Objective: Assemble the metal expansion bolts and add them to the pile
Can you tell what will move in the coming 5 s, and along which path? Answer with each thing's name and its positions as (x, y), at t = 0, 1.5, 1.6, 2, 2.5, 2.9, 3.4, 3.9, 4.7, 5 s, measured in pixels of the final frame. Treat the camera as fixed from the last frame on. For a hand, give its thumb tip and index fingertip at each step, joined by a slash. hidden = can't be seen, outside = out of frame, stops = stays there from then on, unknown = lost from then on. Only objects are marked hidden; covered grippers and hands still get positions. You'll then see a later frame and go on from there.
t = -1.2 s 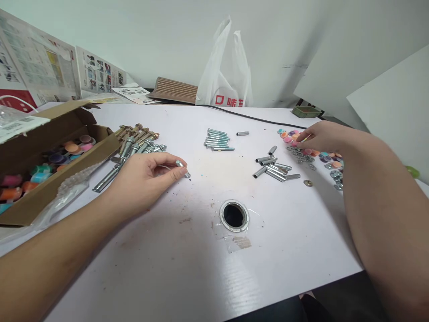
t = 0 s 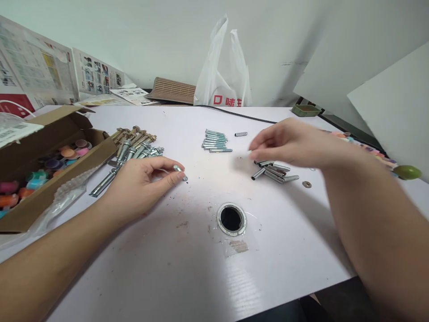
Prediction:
small silver washer: (249, 150) (210, 173) (210, 173) (210, 173) (210, 173) (212, 171) (192, 168) (181, 164) (172, 171) (184, 168)
left hand: (188, 173)/(181, 176) (193, 170)/(188, 172) (192, 171)/(188, 172) (190, 174)/(185, 179) (191, 173)/(185, 178) (191, 177)/(189, 177) (191, 177)/(192, 176) (188, 176)/(189, 179) stops

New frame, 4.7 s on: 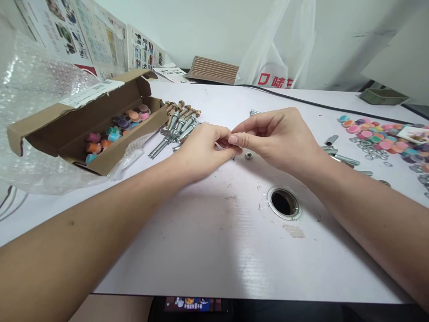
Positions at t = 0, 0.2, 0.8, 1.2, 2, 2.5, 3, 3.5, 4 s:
small silver washer: (230, 140) (237, 140) (239, 140) (242, 138) (236, 143) (238, 148) (236, 144) stops
silver hex nut: (249, 156) (249, 156) (247, 156) (244, 130) (240, 142) (243, 147) (243, 144) stops
left hand: (240, 149)/(236, 156) (243, 151)/(238, 153) (236, 157)/(230, 159) (234, 155)/(228, 158) (218, 150)/(221, 154) (219, 151)/(223, 152) (216, 149)/(222, 147) stops
right hand: (220, 144)/(229, 140) (232, 139)/(243, 140) (244, 159)/(248, 157) (245, 134)/(239, 129) (240, 138)/(244, 148) (239, 134)/(251, 158) (236, 144)/(245, 151) (240, 138)/(247, 157) (233, 156)/(250, 166)

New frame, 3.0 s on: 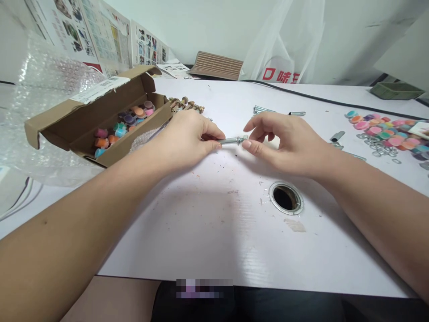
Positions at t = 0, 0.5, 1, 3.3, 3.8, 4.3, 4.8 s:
left hand: (218, 145)/(224, 143) (219, 145)/(224, 144) (218, 144)/(223, 146) (185, 123)/(183, 131) (187, 120)/(182, 108) (204, 120)/(197, 100) (213, 123)/(211, 107)
right hand: (238, 140)/(247, 147) (241, 133)/(249, 153) (235, 152)/(252, 162) unknown

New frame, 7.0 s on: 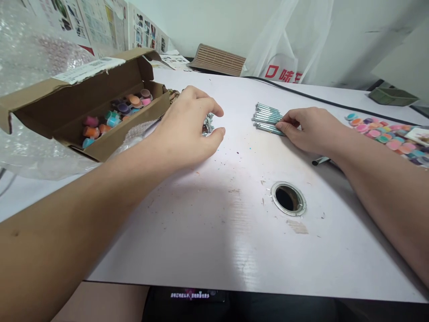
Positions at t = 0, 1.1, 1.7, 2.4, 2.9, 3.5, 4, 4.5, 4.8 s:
silver threaded bolt: (271, 131) (251, 122) (243, 133) (234, 133) stops
metal sleeve tube: hidden hidden hidden (340, 137) (345, 140) (286, 133) (255, 140) (253, 123) (258, 116)
left hand: (222, 130)/(223, 119) (240, 148)/(247, 124) (247, 138)/(244, 149) (235, 151)/(231, 152) (235, 150)/(232, 152) (235, 149)/(232, 151) (237, 149)/(232, 154) (238, 151)/(232, 156) (235, 152)/(231, 156)
right hand: (277, 125)/(283, 131) (272, 119)/(277, 122) (294, 102)/(299, 107) (341, 125)/(363, 133) (336, 137)/(361, 144) (277, 121)/(279, 131) (249, 146)/(241, 135) (236, 126)/(242, 127) (231, 127)/(243, 124)

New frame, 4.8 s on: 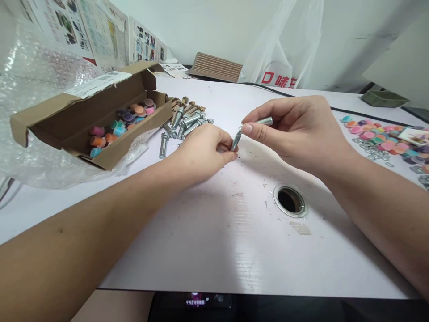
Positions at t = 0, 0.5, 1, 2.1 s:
metal sleeve tube: (259, 123) (252, 122) (248, 123) hidden
right hand: (234, 135)/(244, 130) (225, 140)/(234, 138) (231, 134)/(238, 147) unknown

